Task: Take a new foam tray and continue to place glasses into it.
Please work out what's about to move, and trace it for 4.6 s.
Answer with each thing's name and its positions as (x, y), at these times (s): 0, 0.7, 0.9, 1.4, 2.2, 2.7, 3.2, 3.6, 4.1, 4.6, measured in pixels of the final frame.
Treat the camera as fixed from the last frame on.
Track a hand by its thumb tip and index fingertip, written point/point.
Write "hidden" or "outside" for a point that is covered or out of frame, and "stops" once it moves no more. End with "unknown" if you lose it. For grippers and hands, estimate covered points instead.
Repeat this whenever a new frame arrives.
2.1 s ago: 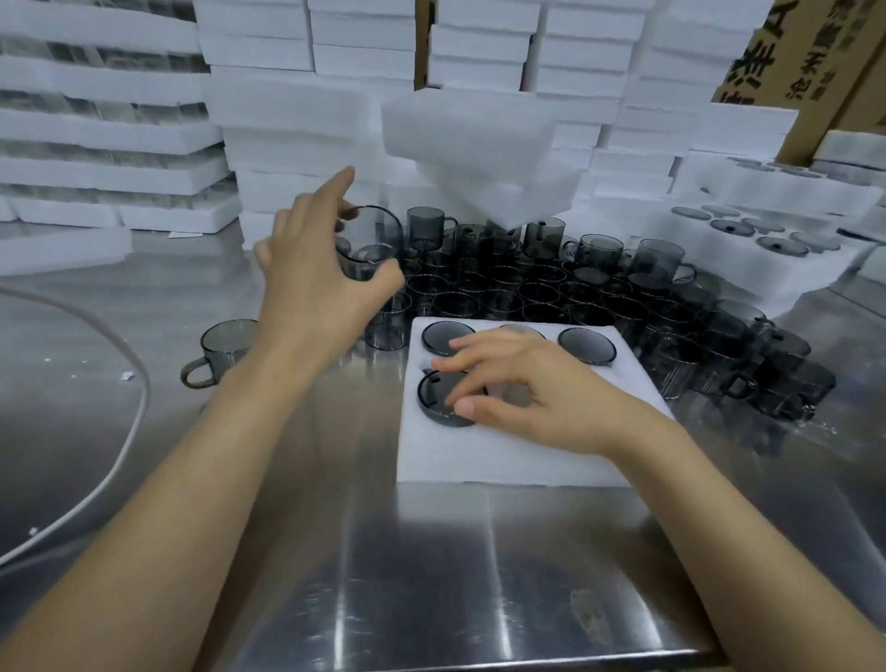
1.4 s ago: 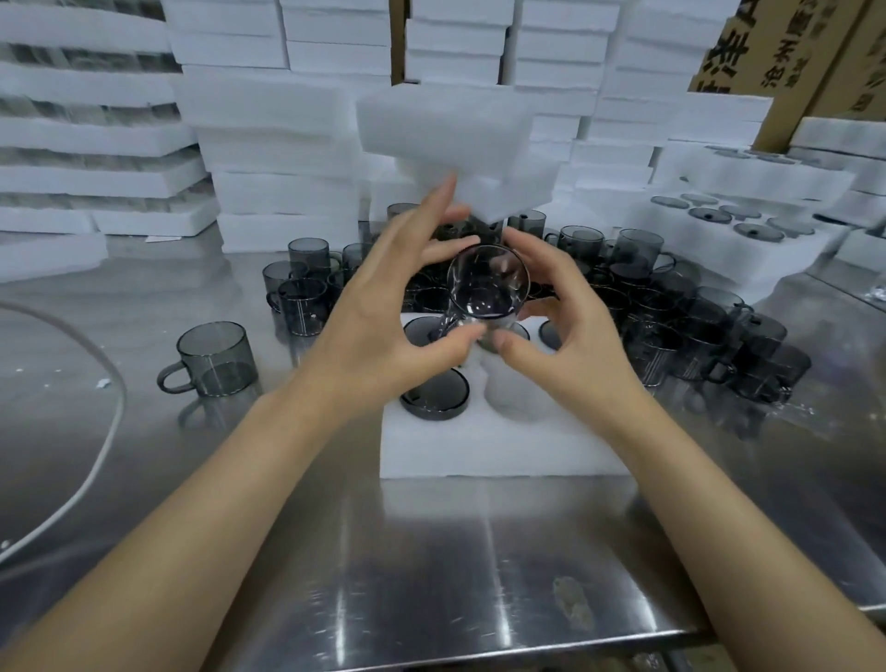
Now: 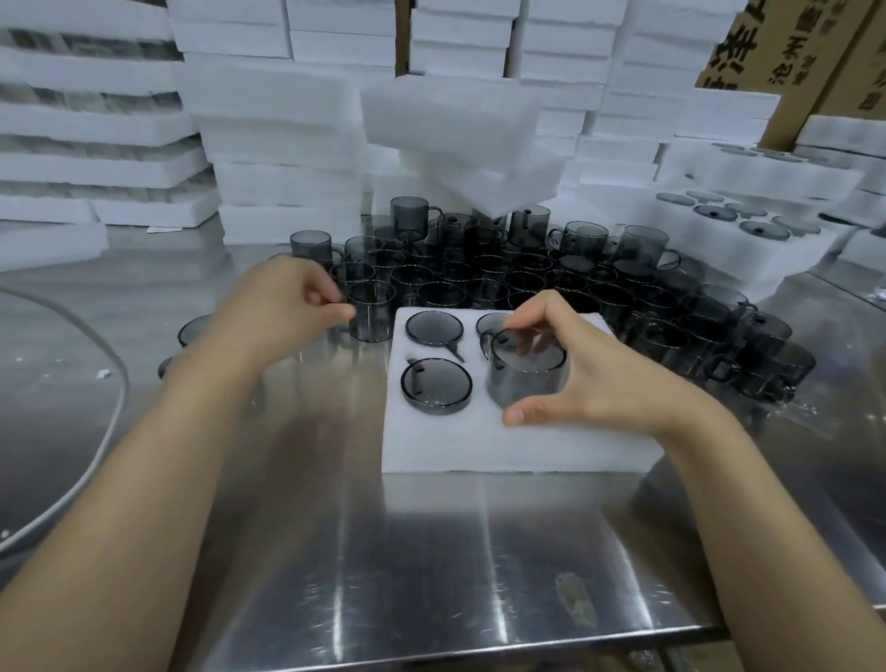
smoky glass mug: (570, 330) (570, 330) (570, 330) (570, 330) (570, 330) (570, 330) (570, 330) (570, 330) (570, 330) (590, 314)
smoky glass mug: (526, 367) (518, 389) stops
smoky glass mug: (198, 341) (233, 358) (277, 338) (443, 263) (554, 276) (617, 328) (607, 366) (605, 377) (607, 383) (609, 391)
left hand: (358, 306)/(341, 304) (246, 350)/(220, 337) (253, 311)/(233, 309) (456, 306)/(427, 166) (484, 325)/(469, 188) (406, 287)/(403, 205) (404, 292)/(412, 220) (402, 298)/(408, 241) (408, 314)/(415, 274) (403, 309)/(398, 287)
right hand: (500, 421)/(505, 334) (496, 374)/(458, 329) (488, 382)/(457, 325) (511, 326)/(530, 225) (525, 319)/(549, 247) (607, 309)/(577, 289) (584, 399)/(564, 338) (555, 349)/(528, 318) (547, 357)/(521, 320) (536, 393)/(540, 304)

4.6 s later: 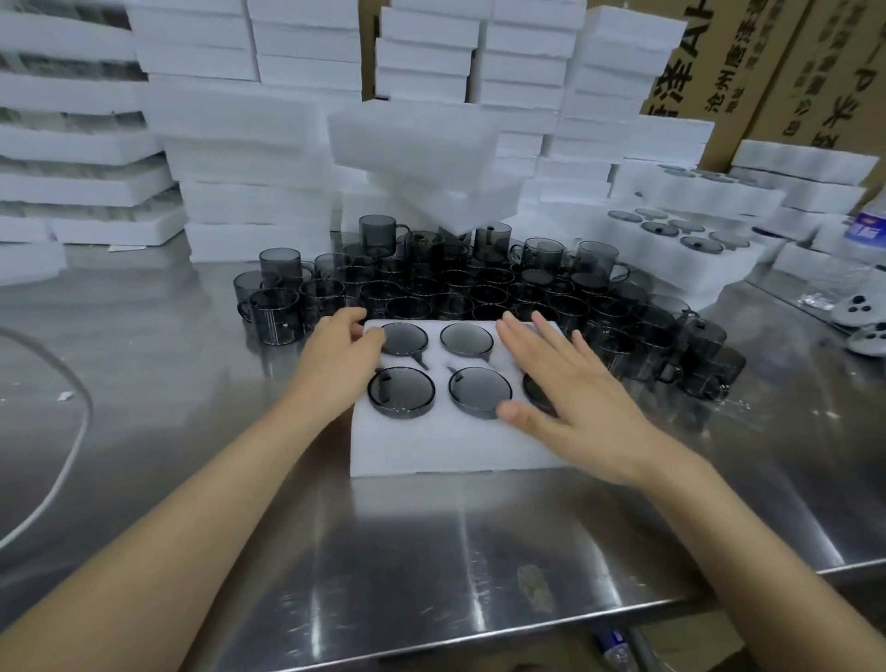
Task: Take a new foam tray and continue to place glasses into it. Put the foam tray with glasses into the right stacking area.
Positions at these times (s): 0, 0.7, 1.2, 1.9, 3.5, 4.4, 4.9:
white foam tray: (479, 400) (486, 383) (666, 158) (679, 193) (688, 207) stops
white foam tray: (413, 144) (413, 144) (413, 144) (413, 144) (422, 424) (436, 441) (468, 395)
smoky glass mug: (401, 339) (414, 299) hidden hidden hidden hidden hidden
smoky glass mug: (467, 339) (496, 308) hidden hidden hidden hidden hidden
smoky glass mug: (542, 326) (565, 306) hidden hidden hidden hidden hidden
smoky glass mug: (401, 392) (427, 371) hidden hidden hidden hidden hidden
smoky glass mug: (480, 392) (531, 375) hidden hidden hidden hidden hidden
smoky glass mug: (548, 392) (610, 365) hidden hidden hidden hidden hidden
smoky glass mug: hidden hidden hidden hidden hidden (536, 254) (555, 244)
left hand: (371, 324)/(367, 302) (355, 333)/(369, 333) (358, 330)/(387, 333) (368, 334)/(393, 324) (292, 287)/(306, 280) (358, 365)/(369, 361) (359, 323)/(365, 303)
right hand: (495, 399)/(498, 316) (546, 438)/(548, 383) (668, 177)/(694, 148) (641, 170)/(639, 177) (546, 179)/(506, 187) (546, 255)/(545, 247) (548, 235)/(547, 256)

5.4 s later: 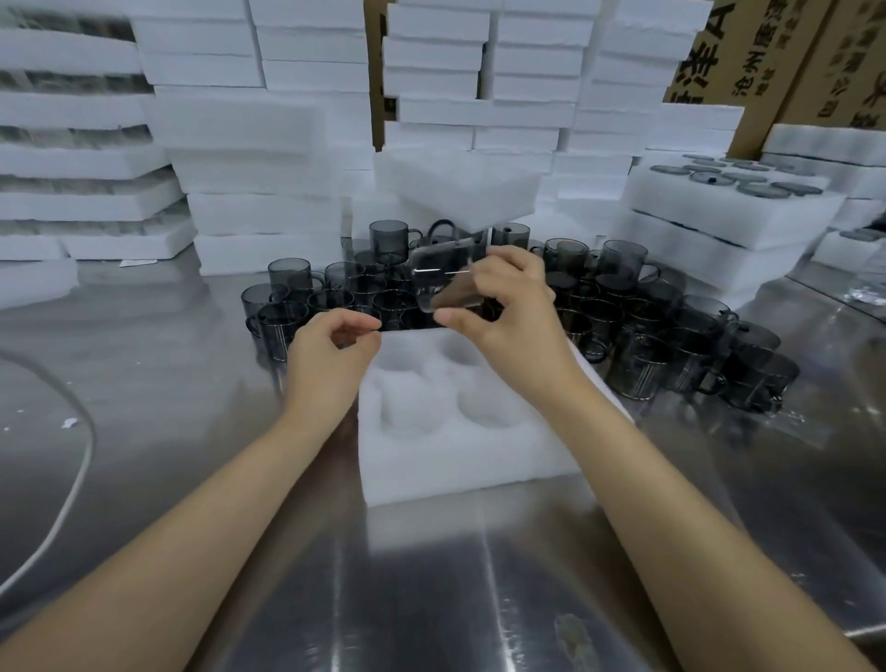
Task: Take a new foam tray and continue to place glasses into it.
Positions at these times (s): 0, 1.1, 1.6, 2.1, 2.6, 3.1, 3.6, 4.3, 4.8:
smoky glass mug: (448, 273) (426, 313) (402, 331) (395, 352) stops
smoky glass mug: hidden hidden hidden hidden hidden hidden (483, 311) (470, 331) (469, 330)
left hand: (376, 336)/(382, 323) (377, 324)/(395, 304) (409, 342)/(403, 305) (396, 343)/(411, 309) (399, 347)/(418, 309) (399, 349)/(416, 318) (399, 350)/(416, 315) (397, 350)/(415, 324) (397, 350)/(415, 326)
right hand: (435, 313)/(436, 301) (435, 340)/(439, 327) (438, 332)/(422, 278) (425, 361)/(402, 328) (605, 316)/(565, 293) (574, 330)/(552, 317) (494, 303)/(489, 274) (470, 328)/(469, 312) (462, 338)/(465, 278)

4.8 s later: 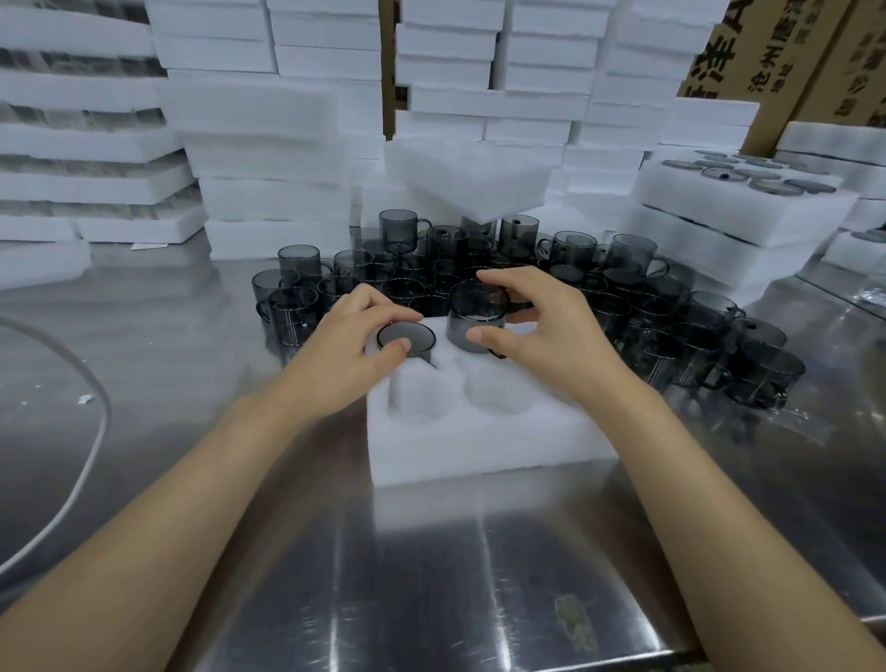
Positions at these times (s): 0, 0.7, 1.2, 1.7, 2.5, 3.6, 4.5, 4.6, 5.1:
smoky glass mug: (478, 317) (472, 336) stops
smoky glass mug: (293, 314) (293, 314) (292, 311) (353, 265) (447, 324) (469, 301) (458, 307) stops
left hand: (406, 336)/(423, 314) (407, 335)/(422, 310) (314, 322)/(300, 305) (340, 266)/(343, 254) (462, 363)/(465, 321) (432, 329)/(430, 320) (468, 357)/(436, 322) (465, 362)/(428, 322) (444, 363)/(416, 331)
right hand: (470, 327)/(475, 268) (456, 354)/(451, 307) (476, 311)/(467, 286) (483, 301)/(469, 271) (457, 354)/(454, 261) (472, 326)/(483, 246) (460, 330)/(475, 247) (459, 332)/(468, 251) (462, 330)/(464, 250)

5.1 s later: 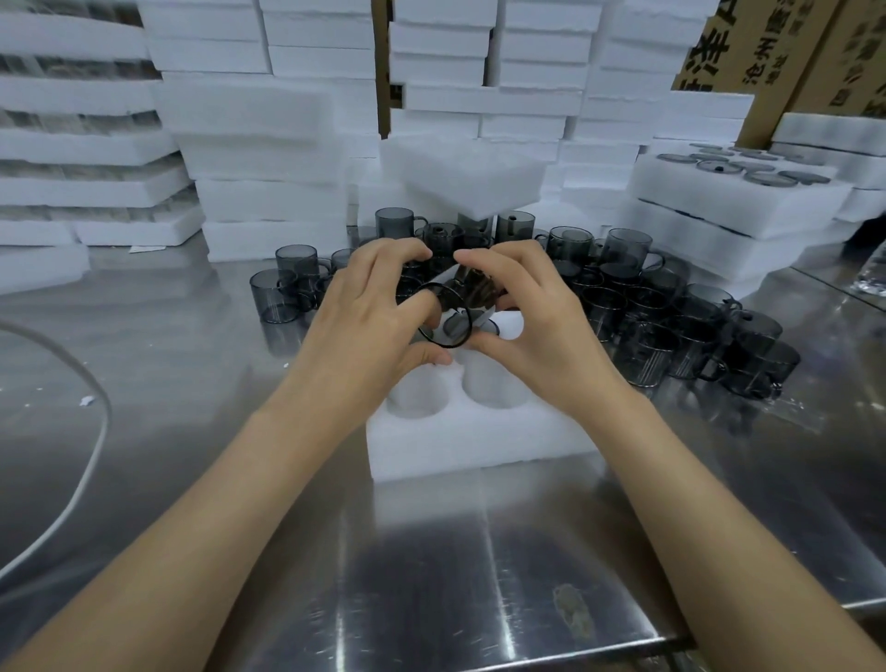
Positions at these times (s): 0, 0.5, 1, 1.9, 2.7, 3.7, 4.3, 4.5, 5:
smoky glass mug: (454, 306) (533, 253) (553, 290) (533, 317) (532, 325) stops
smoky glass mug: (362, 320) (362, 320) (362, 320) (362, 320) (345, 289) (457, 293) (403, 368) (415, 379) (412, 391)
left hand: (441, 359)/(414, 328) (339, 299)/(344, 295) (342, 290)/(339, 300) (350, 324)/(354, 300) (323, 290)/(328, 285) (338, 252)/(361, 224) (367, 308)/(393, 294) (368, 305)/(393, 296) (372, 310)/(398, 303)
right hand: (458, 326)/(459, 246) (490, 283)/(563, 237) (517, 281)/(568, 255) (514, 312)/(526, 254) (513, 324)/(519, 293) (430, 340)/(448, 240) (395, 390)/(385, 306) (397, 399)/(408, 346) (391, 406)/(379, 369)

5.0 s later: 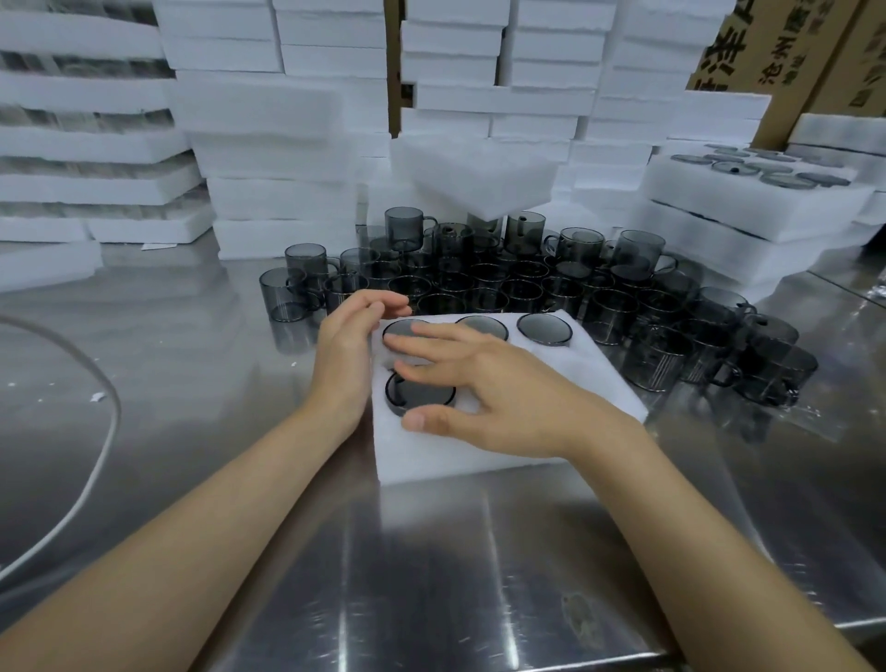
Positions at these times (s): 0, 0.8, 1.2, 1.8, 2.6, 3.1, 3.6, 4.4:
smoky glass mug: hidden (608, 309) (605, 260) (546, 257) (524, 309) (512, 364) (501, 374) (495, 384)
left hand: (380, 310)/(407, 303) (381, 315)/(395, 290) (381, 315)/(395, 289) (385, 312)/(397, 288) (385, 312)/(405, 298) (387, 314)/(405, 298) (389, 313)/(405, 297) (304, 318)/(287, 286)
right hand: (399, 407)/(387, 369) (606, 330)/(595, 290) (580, 275)/(610, 248) (565, 282)/(574, 274) (536, 332)/(536, 272) (472, 372)/(481, 331) (470, 374)/(452, 320) (434, 366)/(460, 361)

